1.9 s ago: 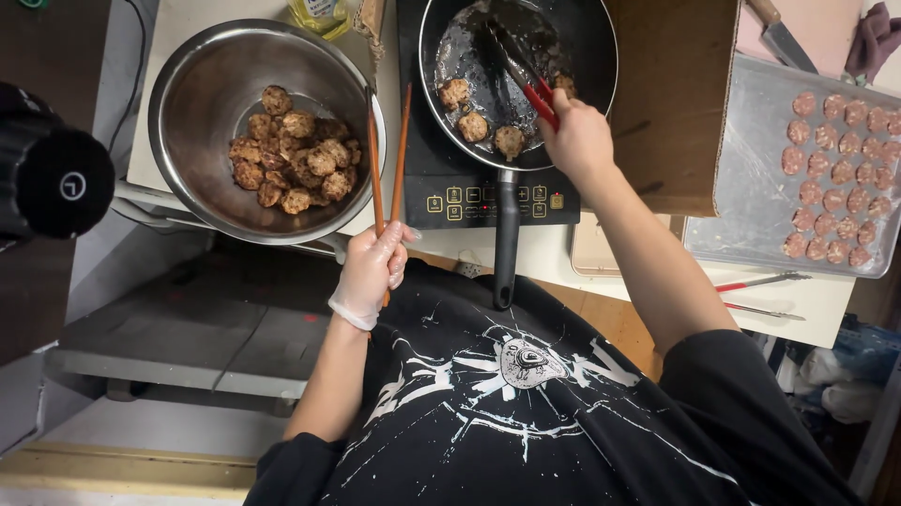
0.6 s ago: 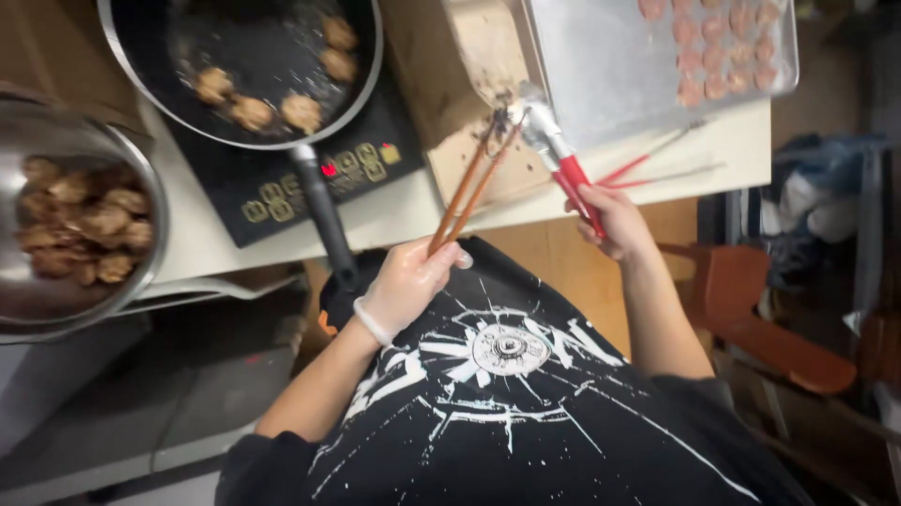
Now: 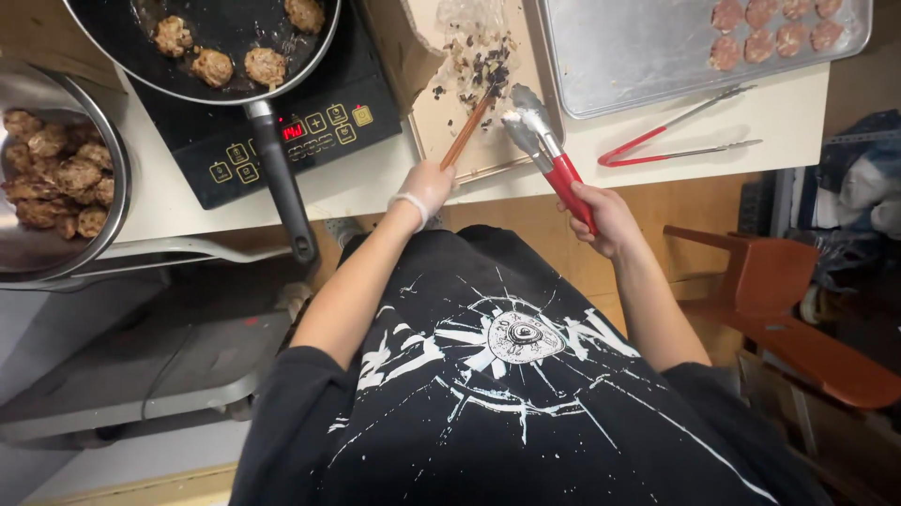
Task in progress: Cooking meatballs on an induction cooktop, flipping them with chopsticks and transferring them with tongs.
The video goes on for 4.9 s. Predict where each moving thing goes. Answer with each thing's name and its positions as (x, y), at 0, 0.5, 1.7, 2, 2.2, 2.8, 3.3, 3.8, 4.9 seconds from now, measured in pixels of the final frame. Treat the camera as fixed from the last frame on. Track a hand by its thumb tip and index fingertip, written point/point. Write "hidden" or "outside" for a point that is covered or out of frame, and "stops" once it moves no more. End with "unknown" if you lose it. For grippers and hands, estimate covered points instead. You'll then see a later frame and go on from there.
pair of wooden chopsticks: (465, 136) (454, 122) (452, 139) (478, 128) (526, 134) (729, 199) (747, 213) (740, 204) (731, 149)
red-handled metal tongs: (552, 157) (557, 146) (510, 120) (512, 140) (501, 137) stops
raw pink meatball: outside outside outside outside outside hidden hidden (597, 3) (519, 114)
left hand: (454, 172)/(452, 189) (450, 172)/(456, 193) (454, 192)/(460, 201) (488, 177)/(506, 172) (537, 163)/(568, 168) (559, 197)/(565, 186) (614, 60)/(620, 22) (589, 37)/(604, 11) (496, 89)/(501, 81)
right hand: (579, 183)/(564, 195) (568, 198)/(594, 164) (519, 179)/(539, 145) (528, 197)/(554, 159) (517, 234)/(565, 196) (791, 258)/(756, 232) (805, 248)/(769, 234) (796, 235)/(762, 222) (807, 173)/(765, 167)

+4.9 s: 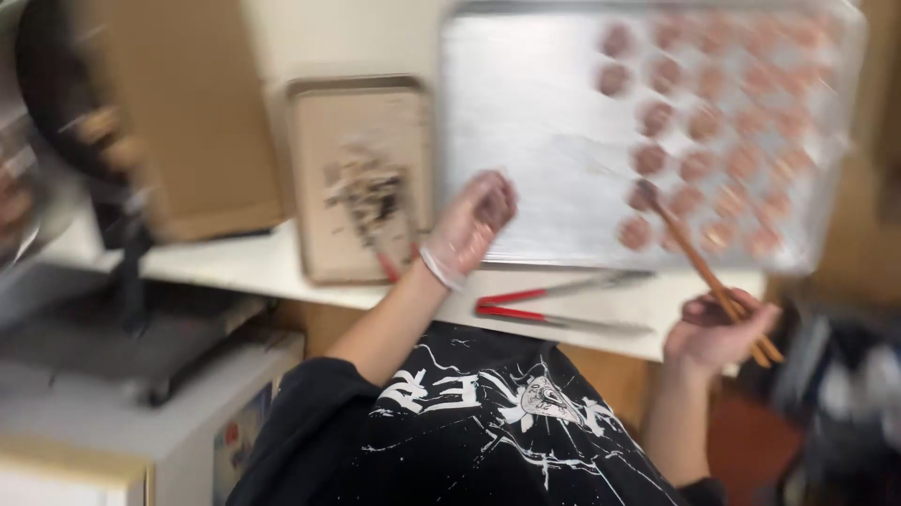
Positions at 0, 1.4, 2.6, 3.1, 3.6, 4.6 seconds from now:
pair of wooden chopsticks: (708, 274) (715, 304) (741, 350) (742, 318) (745, 315) (694, 287)
raw pink meatball: (491, 205) (266, 72) stops
raw pink meatball: (614, 79) hidden (579, 81) (550, 93) (593, 162) (539, 168)
left hand: (481, 177)/(486, 172) (384, 366)/(407, 333) (583, 98)/(586, 79) (531, 73)/(545, 63) (595, 170)/(597, 136) (533, 160)/(541, 141)
right hand: (779, 316)/(739, 299) (770, 366)/(736, 342) (795, 395)/(761, 375) (810, 368)/(773, 349) (813, 368)/(774, 348) (767, 322)/(729, 313)

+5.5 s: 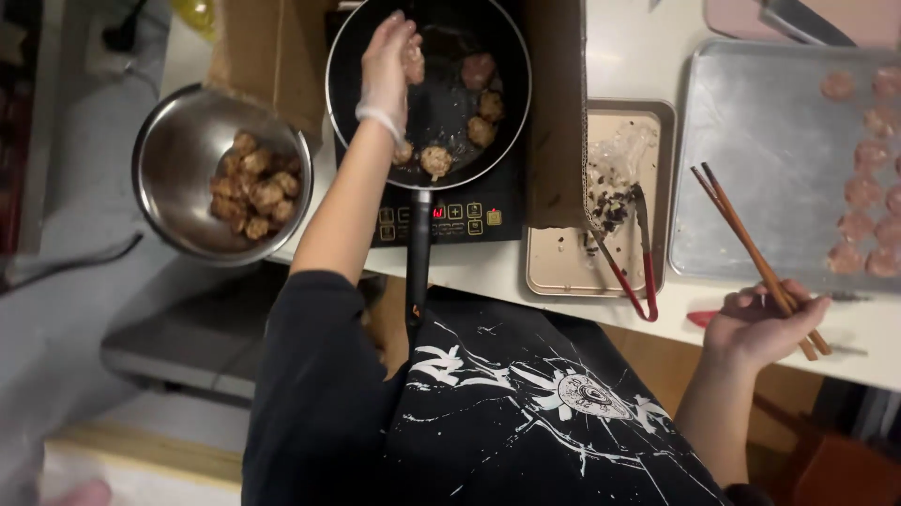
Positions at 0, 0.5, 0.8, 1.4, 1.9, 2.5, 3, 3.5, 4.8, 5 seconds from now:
pair of wooden chopsticks: (760, 261) (781, 306) (821, 301) (818, 335) (806, 317) (814, 295) (753, 198) (711, 271) (875, 369) (862, 362)
raw pink meatball: (838, 86) (838, 86) (819, 64) (792, 32) (739, 96) (726, 148) (439, 211) hidden hidden hidden
raw pink meatball: (845, 259) (845, 259) (845, 259) (845, 259) (845, 259) (845, 259) (845, 259) (845, 259) (774, 240) (729, 238)
left hand: (403, 23)/(405, 7) (405, 34)/(428, 14) (637, 301)/(655, 279) (786, 67)/(803, 33) (735, 121)/(753, 88) (699, 128)/(720, 116) (423, 204)/(442, 181) (379, 24)/(368, 17) (774, 258)/(807, 249) (730, 257)/(749, 248)
right hand: (832, 307)/(793, 294) (839, 359)/(805, 338) (889, 353)/(850, 336) (884, 378)/(847, 359) (875, 356)/(837, 340) (893, 334)/(854, 321) (835, 233)/(799, 247) (775, 317)/(735, 306) outside outside/(896, 399)

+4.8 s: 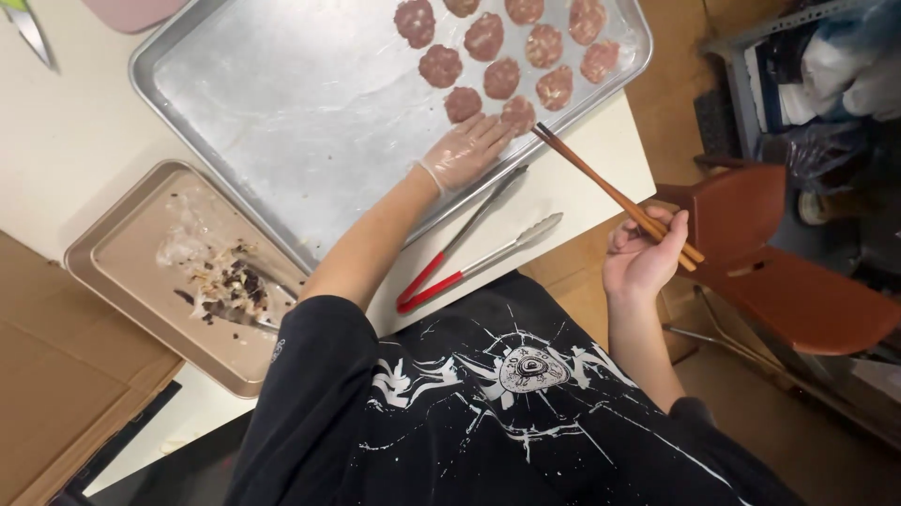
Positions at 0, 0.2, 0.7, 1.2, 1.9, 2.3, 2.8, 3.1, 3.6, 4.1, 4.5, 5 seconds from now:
pair of wooden chopsticks: (619, 197) (609, 197) (578, 177) (569, 176) (450, 133) (468, 206) (474, 201) (259, 354) (9, 356) (21, 367) outside outside
raw pink meatball: (483, 136) (459, 154) (349, 159) (306, 164) (63, 443) outside (32, 264) stops
left hand: (494, 153)/(508, 129) (467, 172)/(475, 155) (374, 172)/(363, 146) (262, 163)/(286, 139) outside outside outside outside/(142, 501) (237, 435)/(249, 429) (172, 446)/(187, 445) (185, 459)/(201, 453) (178, 461)/(193, 453)
right hand: (690, 218)/(655, 216) (678, 214)/(645, 213) (650, 184)/(617, 189) (641, 179)/(608, 187) (528, 133)/(494, 154) (535, 237)/(503, 245) (547, 226)/(509, 237) (319, 358)/(276, 362) outside/(3, 343) (14, 356)/(27, 359) (13, 440)/outside (14, 416)/(19, 410)

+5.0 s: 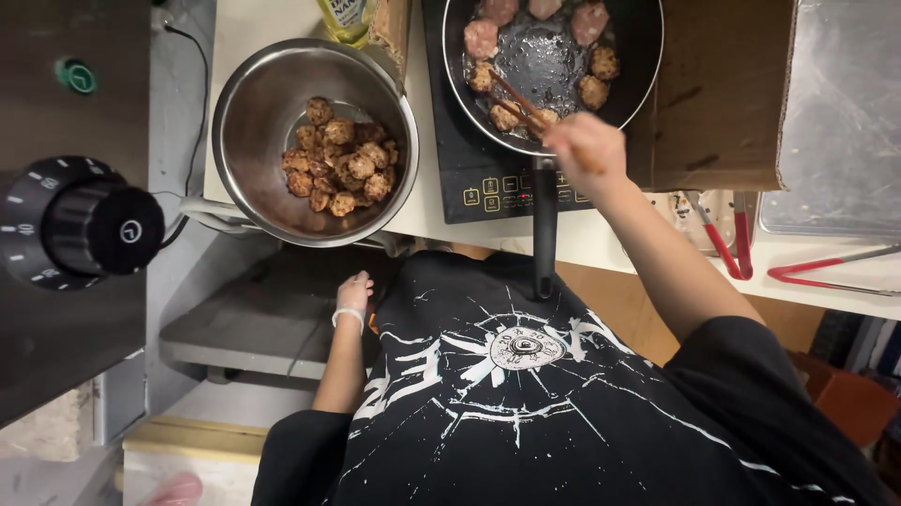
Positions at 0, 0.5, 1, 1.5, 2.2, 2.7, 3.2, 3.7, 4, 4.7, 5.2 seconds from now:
pair of wooden chopsticks: (542, 126) (615, 105) (598, 103) (530, 128) (642, 88) (600, 110) (579, 112) (549, 127) (570, 106) (570, 127) (641, 162)
browned meatball: (481, 77) (498, 73) (498, 73) (484, 75) (539, 61) (484, 86) (484, 86) (482, 92) (489, 82) (493, 91) (493, 91)
right hand: (544, 141)/(549, 140) (652, 92)/(631, 105) (624, 90)/(608, 101) (524, 157)/(529, 141) (677, 76)/(654, 88) (631, 99)/(608, 110) (611, 96)/(590, 109) (546, 134)/(548, 126) (594, 95)/(579, 107) (587, 125)/(579, 131) (638, 160)/(638, 160)

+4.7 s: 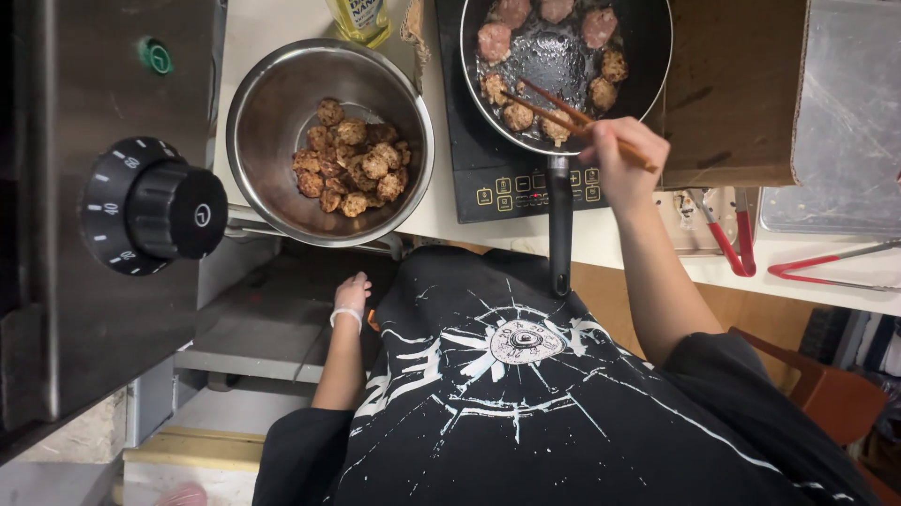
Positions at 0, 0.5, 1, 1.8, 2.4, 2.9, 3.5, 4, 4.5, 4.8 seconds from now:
pair of wooden chopsticks: (580, 126) (653, 162) (609, 169) (678, 131) (676, 139) (672, 152) (589, 162) (607, 119) (612, 117) (626, 107)
browned meatball: (518, 115) (518, 115) (518, 115) (518, 115) (518, 115) (518, 115) (530, 111) (532, 77) (532, 97) (553, 111)
browned meatball: (558, 126) (558, 126) (572, 122) (601, 100) (572, 127) stops
right hand: (598, 124)/(589, 131) (650, 160)/(650, 160) (595, 186)/(603, 177) (689, 120)/(683, 130) (715, 113)/(694, 131) (708, 131)/(687, 146) (581, 189)/(584, 172) (607, 131)/(613, 128) (631, 107)/(622, 114) (654, 92)/(641, 97)

